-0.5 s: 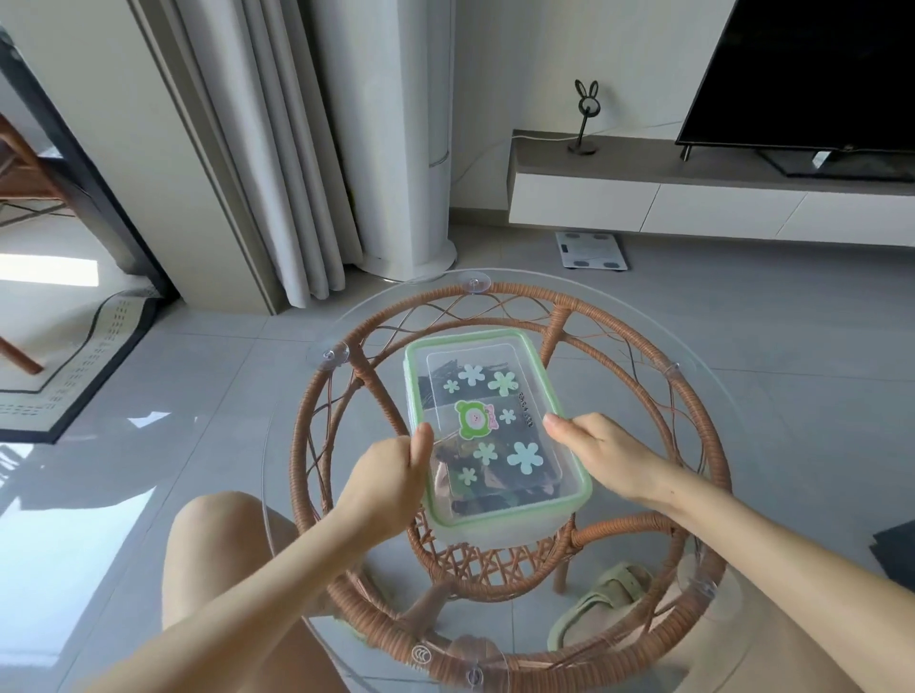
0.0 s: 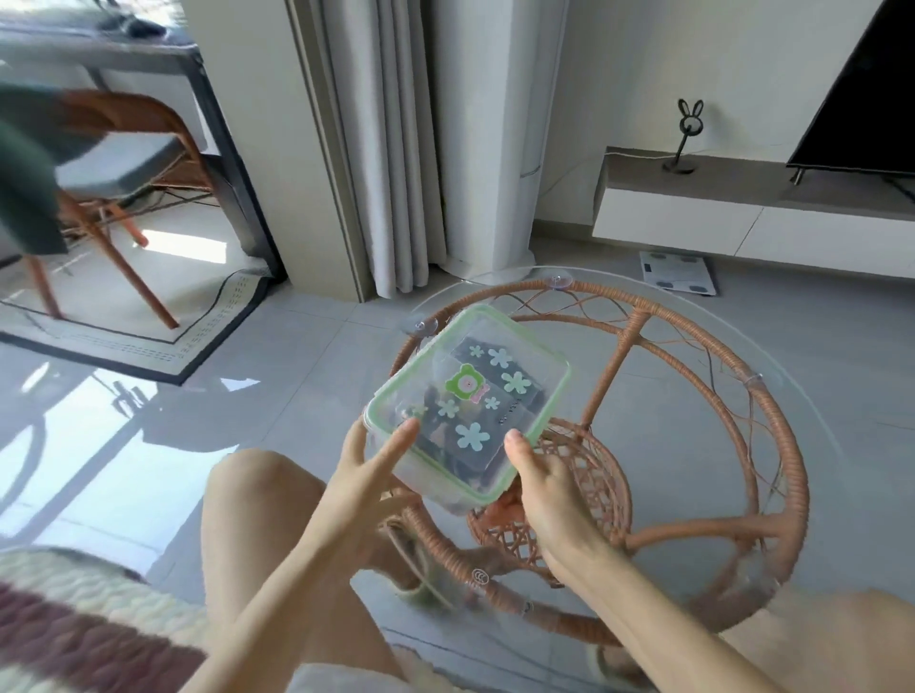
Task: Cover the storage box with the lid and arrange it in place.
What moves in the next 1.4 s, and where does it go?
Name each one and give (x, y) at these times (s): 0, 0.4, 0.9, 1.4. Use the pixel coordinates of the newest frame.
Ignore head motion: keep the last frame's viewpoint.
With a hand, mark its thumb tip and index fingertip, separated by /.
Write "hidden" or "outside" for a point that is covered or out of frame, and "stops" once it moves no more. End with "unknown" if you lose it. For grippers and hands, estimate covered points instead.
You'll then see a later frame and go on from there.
clear storage box with green floral lid: (469, 404) (284, 428) (298, 448) (456, 487)
left hand: (427, 421)/(409, 409) (219, 461)/(224, 464) (257, 428)/(220, 451) (397, 472)/(395, 493)
right hand: (503, 437)/(484, 470) (360, 412)/(368, 490) (602, 408)/(611, 389) (608, 404)/(611, 389)

